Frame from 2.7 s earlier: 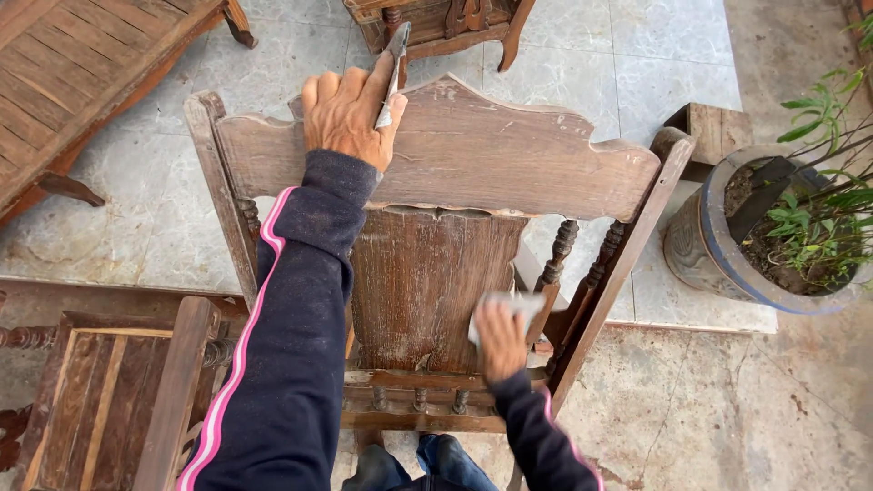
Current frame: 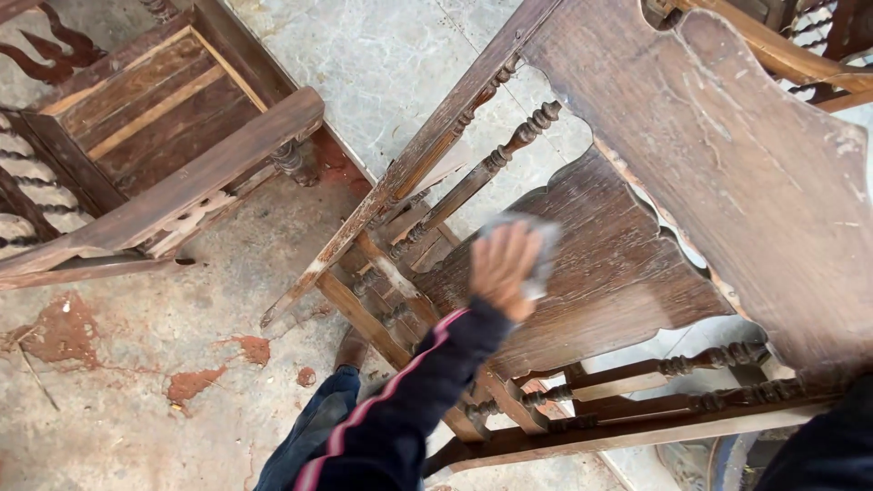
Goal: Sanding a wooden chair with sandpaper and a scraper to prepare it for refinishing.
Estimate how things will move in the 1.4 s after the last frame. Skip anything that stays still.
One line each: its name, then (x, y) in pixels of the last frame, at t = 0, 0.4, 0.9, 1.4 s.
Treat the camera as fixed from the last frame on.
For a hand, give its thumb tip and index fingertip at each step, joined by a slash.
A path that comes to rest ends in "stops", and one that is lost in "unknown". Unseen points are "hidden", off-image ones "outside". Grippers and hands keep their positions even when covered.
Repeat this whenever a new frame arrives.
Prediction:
small folded gray sandpaper: (525, 250) (531, 243) (518, 282) (511, 307)
left hand: (542, 265)/(542, 229) (531, 255)/(530, 224) (541, 297)/(543, 269) (517, 319)/(540, 298)

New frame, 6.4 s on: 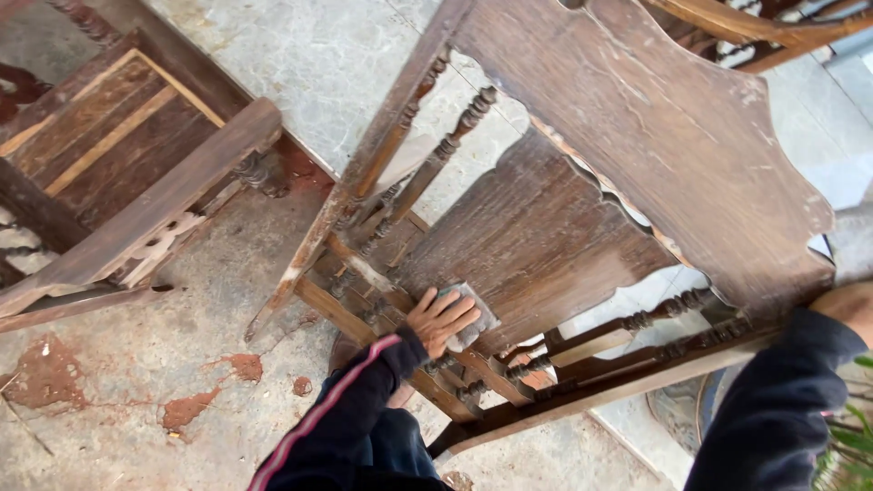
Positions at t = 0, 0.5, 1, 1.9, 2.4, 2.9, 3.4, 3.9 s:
small folded gray sandpaper: (467, 315) (482, 308) (521, 295) (626, 254) (612, 279) (533, 307) (512, 296) (458, 284)
left hand: (458, 321)/(485, 306) (470, 314)/(499, 297) (504, 305)/(534, 288) (583, 308)/(636, 272) (583, 296)/(624, 268) (535, 319)/(553, 291) (507, 306)/(524, 274) (477, 289)/(467, 262)

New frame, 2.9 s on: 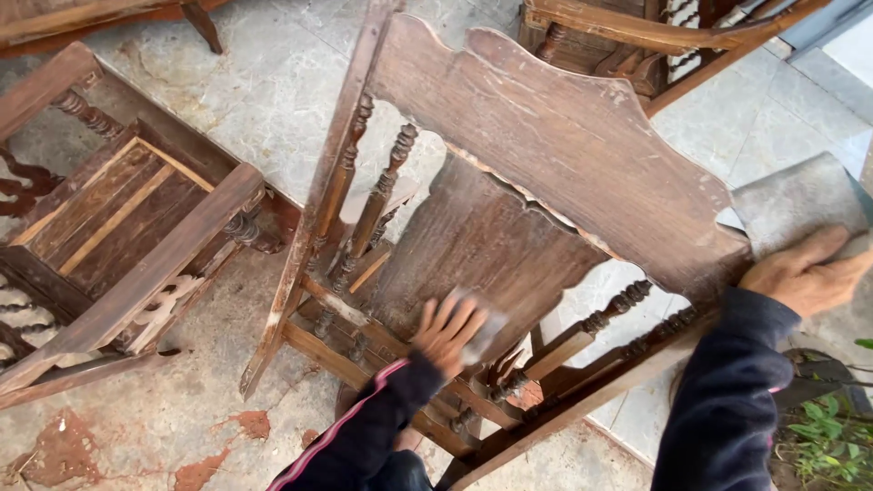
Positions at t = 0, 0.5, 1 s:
small folded gray sandpaper: (473, 322) (456, 314) (407, 310)
left hand: (480, 333)/(487, 304) (455, 324)/(461, 292) (425, 312)/(411, 288)
right hand: (834, 240)/(854, 231) (818, 250)/(842, 247) (833, 257)/(806, 270)

